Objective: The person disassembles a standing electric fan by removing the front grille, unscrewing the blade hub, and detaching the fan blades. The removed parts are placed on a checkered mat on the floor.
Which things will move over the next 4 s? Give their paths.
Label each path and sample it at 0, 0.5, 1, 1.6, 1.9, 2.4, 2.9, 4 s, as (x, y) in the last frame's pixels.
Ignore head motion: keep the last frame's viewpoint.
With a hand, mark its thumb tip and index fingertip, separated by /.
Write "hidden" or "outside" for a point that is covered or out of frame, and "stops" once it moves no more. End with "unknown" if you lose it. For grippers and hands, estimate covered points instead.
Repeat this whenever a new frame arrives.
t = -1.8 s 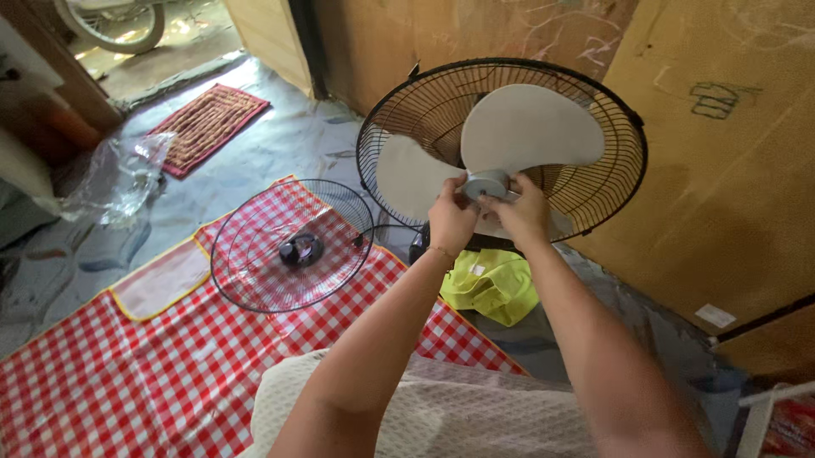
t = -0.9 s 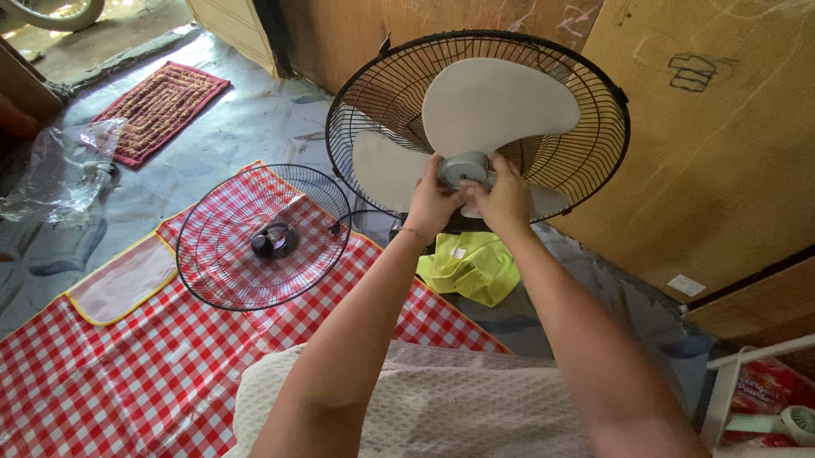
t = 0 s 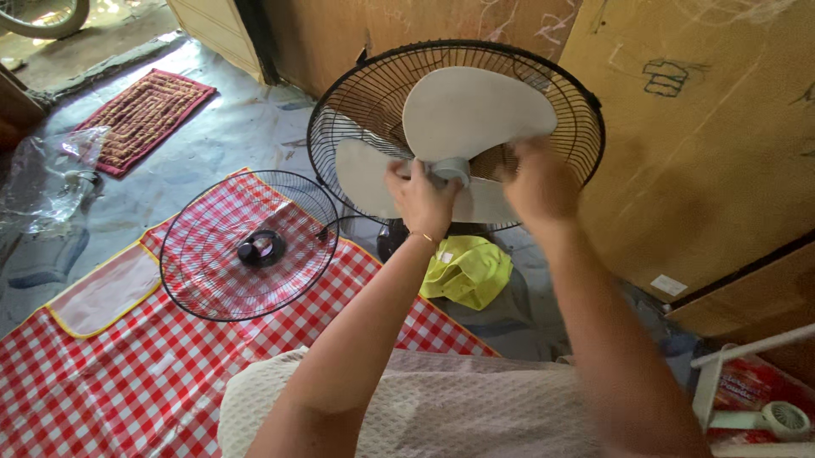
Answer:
left hand: (458, 184)/(422, 158) (456, 190)/(439, 154) (450, 192)/(440, 155) (452, 192)/(439, 160) (454, 190)/(434, 158) (470, 173)/(401, 175) (469, 177)/(434, 160) (470, 171)/(421, 172)
right hand: (499, 166)/(510, 142) (457, 54)/(459, 3) (463, 48)/(466, 31) (472, 44)/(469, 33) (478, 49)/(469, 33) (469, 47)/(461, 32) (445, 32)/(466, 29) (444, 33)/(469, 39)

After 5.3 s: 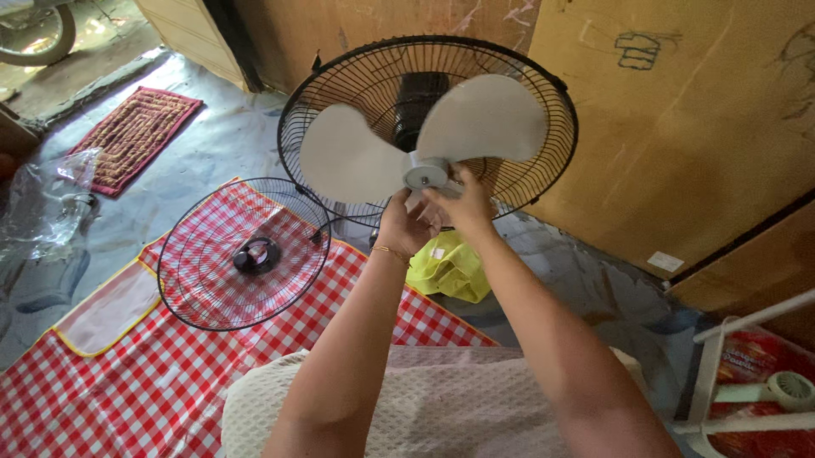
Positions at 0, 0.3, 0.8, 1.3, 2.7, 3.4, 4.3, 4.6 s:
black electric fan with wire rear guard: (427, 140) (429, 144) (429, 144) (429, 145) (441, 151) stops
left hand: (406, 190)/(422, 192) (402, 185)/(419, 191) (423, 194)/(414, 183) (424, 198)/(407, 172) (441, 194)/(416, 173) (439, 186)/(414, 172) (446, 185)/(412, 166) (445, 185)/(411, 167)
right hand: (426, 191)/(451, 169) (430, 194)/(434, 177) (431, 191)/(439, 174) (426, 194)/(460, 185) (434, 183)/(450, 152) (446, 144)/(456, 143) stops

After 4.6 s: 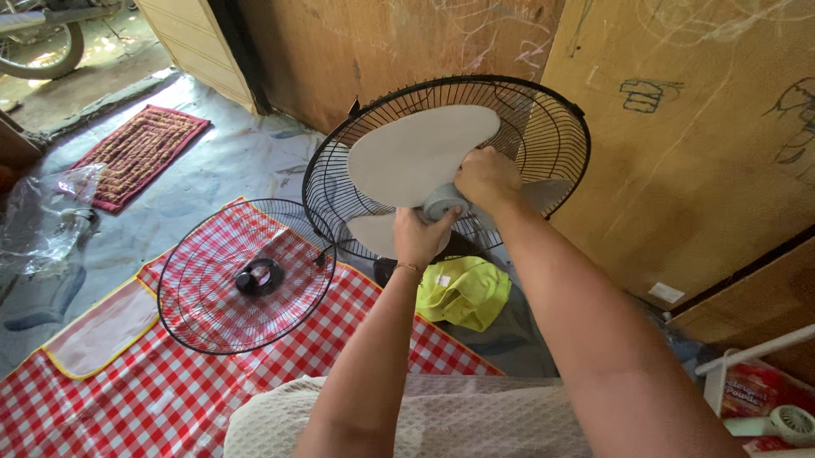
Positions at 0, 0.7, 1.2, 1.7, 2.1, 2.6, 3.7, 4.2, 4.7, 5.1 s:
black electric fan with wire rear guard: (448, 177) (448, 180) (447, 183) (447, 182) (446, 183) (449, 182) (443, 174) (436, 180) (440, 174) (432, 176)
left hand: (457, 210)/(423, 191) (444, 221)/(424, 200) (452, 225)/(424, 201) (452, 222)/(423, 200) (452, 222)/(426, 205) (417, 227)/(386, 213) (385, 257)/(339, 236) (437, 272)/(396, 258) (468, 209)/(425, 190) (464, 205)/(424, 191)
right hand: (462, 172)/(469, 170) (449, 223)/(464, 181) (451, 218)/(458, 184) (450, 212)/(457, 183) (453, 213)/(457, 183) (480, 194)/(503, 169) (525, 238)/(542, 215) (488, 253)/(496, 234) (495, 252)/(491, 236) (485, 257)/(488, 239)

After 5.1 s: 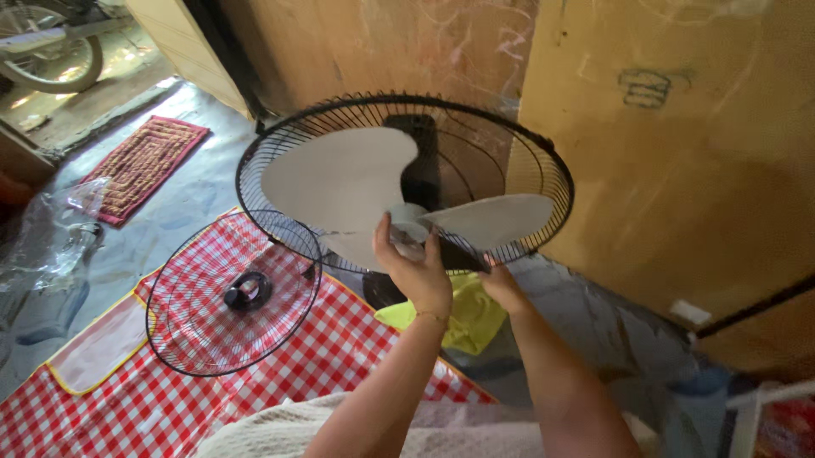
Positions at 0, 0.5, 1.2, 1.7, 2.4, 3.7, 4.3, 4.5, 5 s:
black electric fan with wire rear guard: (410, 191) (416, 194) (363, 190) (360, 200) (386, 208) (391, 211) (387, 210) (384, 210) (411, 223)
white three-blade fan propeller: (407, 221) (400, 217) (328, 192) (329, 200) (346, 210) (350, 207) (346, 205) (345, 205) (384, 228)
left hand: (434, 232)/(386, 217) (428, 229)/(380, 209) (347, 215)/(315, 181) (350, 219)/(317, 186) (353, 226)/(342, 181) (337, 200)/(341, 196) (334, 193)/(343, 209) (332, 192)/(340, 194) (369, 225)/(372, 228)
right hand: (481, 273)/(487, 252) (464, 291)/(472, 275) (430, 267)/(445, 250) (413, 118)/(403, 127) (460, 166)/(447, 166) (456, 166)/(440, 172) (455, 166)/(444, 171) (452, 166)/(442, 171) (464, 142)/(441, 153)

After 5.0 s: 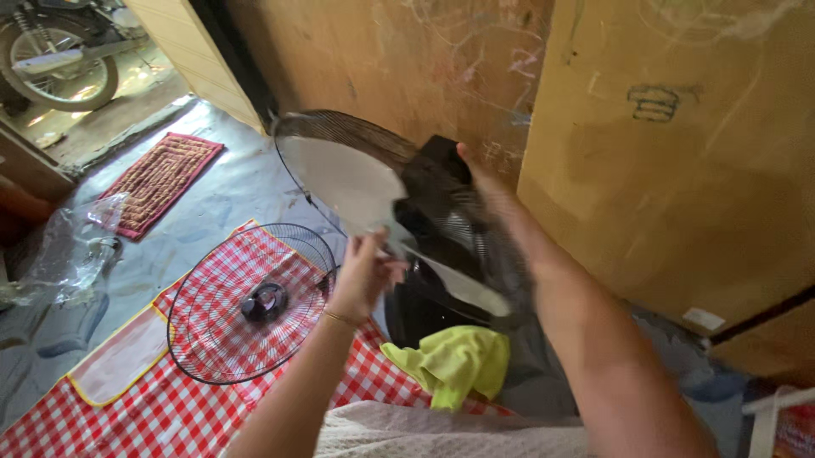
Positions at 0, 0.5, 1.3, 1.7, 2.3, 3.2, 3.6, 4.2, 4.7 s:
white three-blade fan propeller: (392, 235) (391, 238) (411, 245) (403, 245) (404, 232) (418, 240) (412, 231) (412, 237) (413, 243)
left hand: (378, 233)/(380, 235) (389, 231)/(381, 236) (426, 238)/(389, 248) (418, 242)/(379, 230) (424, 233)/(378, 219) (434, 244)/(388, 224) (428, 231)/(385, 221) (426, 240)/(390, 220) (430, 242)/(392, 227)
right hand: (467, 149)/(445, 160) (600, 115)/(605, 114) (461, 276)/(465, 217) (440, 242)/(436, 226) (447, 239)/(442, 220) (442, 225)/(441, 209) stops

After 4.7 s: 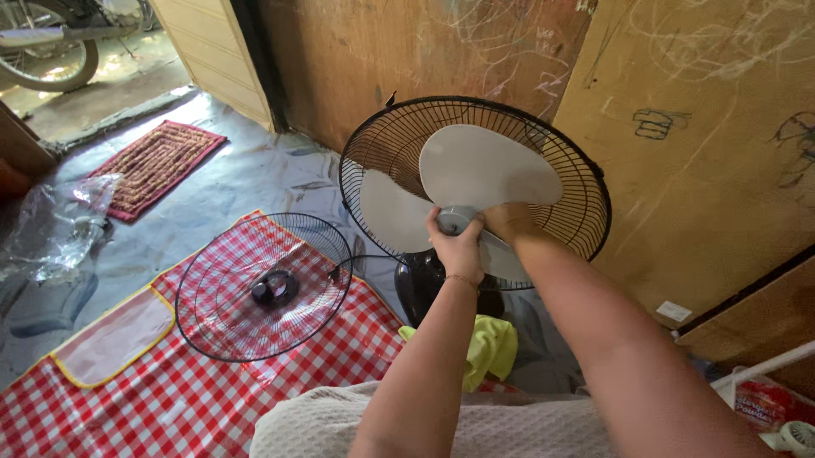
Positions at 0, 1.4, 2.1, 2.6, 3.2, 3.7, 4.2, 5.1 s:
left hand: (481, 216)/(441, 205) (447, 242)/(429, 213) (457, 240)/(439, 224) (450, 237)/(436, 213) (459, 230)/(444, 204) (464, 231)/(445, 216) (462, 231)/(447, 203) (465, 235)/(444, 204)
right hand: (479, 205)/(478, 194) (461, 244)/(483, 207) (461, 236)/(476, 208) (453, 236)/(479, 206) (462, 217)/(485, 204) (467, 231)/(485, 199) (467, 220)/(484, 202) (466, 228)/(486, 202)

